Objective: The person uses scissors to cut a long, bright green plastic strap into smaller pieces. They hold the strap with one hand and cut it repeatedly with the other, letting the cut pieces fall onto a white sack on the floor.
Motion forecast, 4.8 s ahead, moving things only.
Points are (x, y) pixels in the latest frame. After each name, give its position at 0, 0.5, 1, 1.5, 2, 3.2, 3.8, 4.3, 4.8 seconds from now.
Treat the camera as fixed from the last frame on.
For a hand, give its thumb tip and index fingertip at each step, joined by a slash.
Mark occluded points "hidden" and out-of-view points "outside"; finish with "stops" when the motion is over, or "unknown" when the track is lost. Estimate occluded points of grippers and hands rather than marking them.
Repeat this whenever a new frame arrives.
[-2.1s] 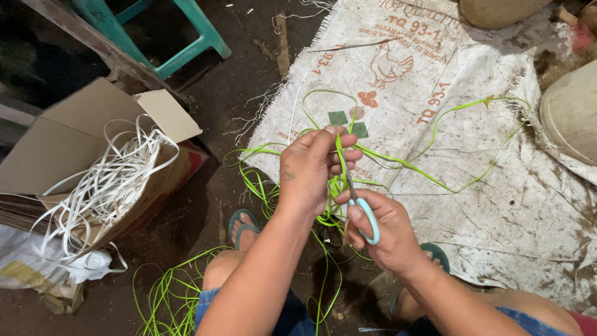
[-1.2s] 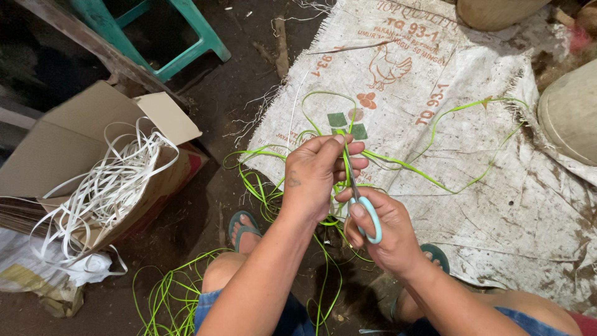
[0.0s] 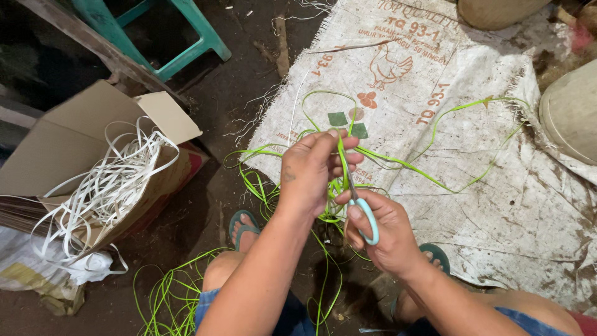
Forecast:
scissors with light blue handles: (356, 200) (358, 199) (357, 200) (353, 202) (355, 200) (485, 115) (455, 134) (426, 159) (425, 177)
long bright green plastic strap: (341, 153) (345, 156) (344, 157) (339, 153) (342, 156) (421, 159) (424, 140) (382, 154) (394, 162)
left hand: (333, 133)/(346, 134) (336, 137)/(349, 137) (335, 137)/(349, 137) (330, 131)/(343, 134) (335, 136)/(347, 137) (397, 219)/(395, 226) (415, 266)/(408, 257) (376, 161)/(380, 169) (389, 167)/(396, 160)
right hand: (351, 209)/(338, 203) (353, 208)/(338, 202) (352, 209)/(337, 203) (349, 211)/(336, 204) (350, 209)/(337, 203) (491, 100)/(465, 110) (440, 144)/(442, 126) (415, 177)/(417, 154) (418, 190)/(424, 158)

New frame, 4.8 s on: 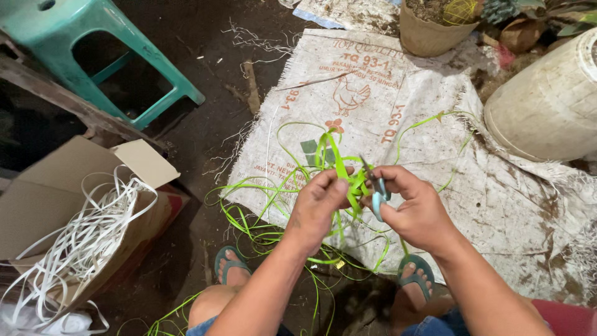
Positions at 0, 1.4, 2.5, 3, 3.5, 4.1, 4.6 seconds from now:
scissors with light blue handles: (377, 189) (396, 163) (374, 175) (395, 167) (485, 119) (422, 155) (573, 119)
long bright green plastic strap: (349, 179) (359, 169) (347, 178) (371, 175) (447, 122) (391, 158) (510, 127)
left hand: (344, 183)/(350, 178) (347, 195)/(349, 180) (338, 186)/(335, 181) (353, 207)/(341, 163) (238, 198)/(244, 180) (380, 219)/(383, 218) (314, 246)/(318, 241)
right hand: (373, 201)/(373, 173) (378, 179)/(390, 157) (362, 186)/(374, 159) (379, 179)/(393, 154) (471, 116)/(482, 106) (403, 158)/(419, 141) (539, 122)/(557, 113)

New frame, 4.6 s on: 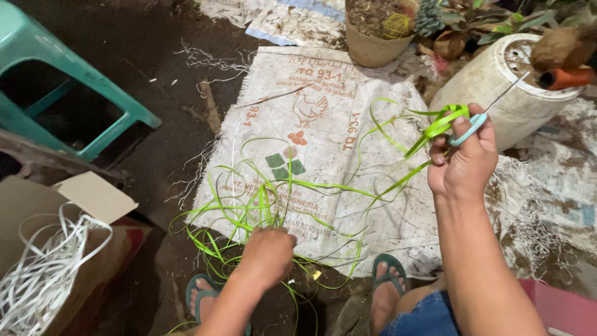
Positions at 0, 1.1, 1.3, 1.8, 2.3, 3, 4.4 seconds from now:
scissors with light blue handles: (484, 113) (504, 105) (396, 122) (443, 101) (510, 100) (353, 158) (338, 162)
long bright green plastic strap: (438, 124) (454, 116) (362, 137) (403, 109) (452, 114) (320, 178) (320, 174)
left hand: (283, 257)/(287, 252) (186, 214)/(184, 188) (329, 189)/(321, 171) (284, 226)/(289, 220) (235, 251)/(236, 248) (307, 188)/(314, 168) (312, 189)/(303, 158)
right hand: (460, 118)/(472, 109) (478, 113)/(489, 102) (377, 134)/(386, 119) (423, 105)/(434, 91) (480, 109)/(494, 97) (345, 178)/(338, 156) (331, 181)/(328, 159)

